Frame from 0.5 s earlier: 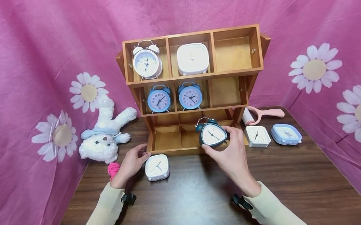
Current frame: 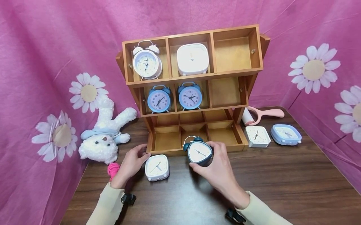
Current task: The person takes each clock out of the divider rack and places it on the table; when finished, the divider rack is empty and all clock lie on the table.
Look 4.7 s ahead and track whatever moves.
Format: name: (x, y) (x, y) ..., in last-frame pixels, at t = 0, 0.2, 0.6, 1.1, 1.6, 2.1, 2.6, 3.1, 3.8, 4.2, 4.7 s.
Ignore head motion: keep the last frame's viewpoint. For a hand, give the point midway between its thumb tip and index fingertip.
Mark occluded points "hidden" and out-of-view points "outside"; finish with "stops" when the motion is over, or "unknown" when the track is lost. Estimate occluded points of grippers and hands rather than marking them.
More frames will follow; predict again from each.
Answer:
dark teal triangular alarm clock: (199, 153) (195, 158) (191, 165) (187, 166) (186, 167) stops
right hand: (203, 155) (199, 161) (194, 168) (191, 170) (190, 171) (189, 170) (188, 170) (192, 162) (194, 146) (193, 129) (195, 110)

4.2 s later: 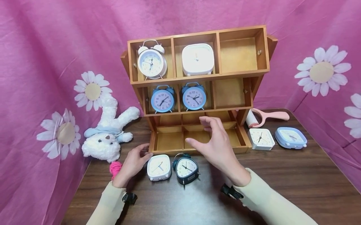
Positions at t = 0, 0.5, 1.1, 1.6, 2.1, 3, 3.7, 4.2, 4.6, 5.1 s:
blue twin-bell alarm clock: (194, 97) (194, 97) (194, 97) (194, 98) (194, 98) (197, 97) (206, 107) (212, 116) (214, 125) (217, 141)
right hand: (197, 130) (199, 111) (200, 101) (199, 98) (198, 97) (200, 99) (211, 109) (218, 118) (220, 128) (224, 144)

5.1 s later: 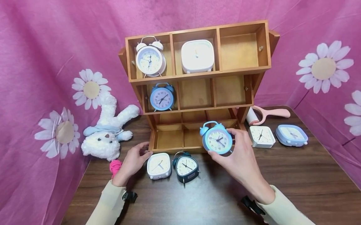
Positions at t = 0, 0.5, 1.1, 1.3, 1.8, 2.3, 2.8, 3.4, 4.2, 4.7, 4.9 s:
blue twin-bell alarm clock: (217, 140) (216, 158) (214, 167) (214, 167) (213, 168) (211, 171) (208, 167) stops
right hand: (224, 142) (221, 160) (219, 170) (218, 170) (218, 171) (218, 170) (218, 164) (214, 158) (201, 145) (183, 131) (178, 126)

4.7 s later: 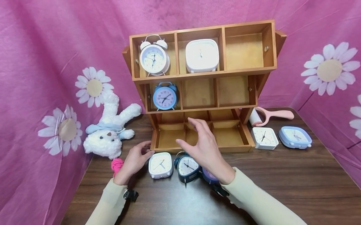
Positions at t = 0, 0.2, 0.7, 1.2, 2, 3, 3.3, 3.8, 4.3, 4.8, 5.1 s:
blue twin-bell alarm clock: (165, 97) (165, 97) (165, 97) (165, 97) (164, 97) (162, 97) (165, 99) (177, 105) (185, 108) (197, 112) (209, 115)
right hand: (186, 131) (181, 126) (172, 110) (167, 102) (166, 95) (163, 94) (167, 97) (178, 104) (186, 108) (199, 111) (212, 114)

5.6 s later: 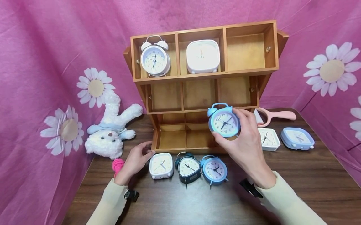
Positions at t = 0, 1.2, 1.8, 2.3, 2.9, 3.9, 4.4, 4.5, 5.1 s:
blue twin-bell alarm clock: (225, 123) (247, 160) (247, 169) (246, 170) (244, 173) stops
right hand: (228, 122) (251, 160) (251, 169) (249, 169) (249, 171) (247, 163) (246, 143) (244, 138) (239, 102)

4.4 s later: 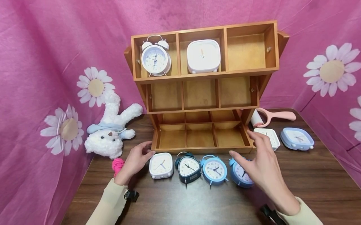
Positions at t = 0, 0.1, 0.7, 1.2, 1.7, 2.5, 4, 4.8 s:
large white rounded-square clock: (204, 56) (204, 56) (204, 56) (204, 56) (204, 56) (202, 56) (202, 52) (218, 59)
right hand: (246, 143) (244, 138) (239, 101) (222, 77) (215, 58) (207, 52) (205, 47) (222, 54)

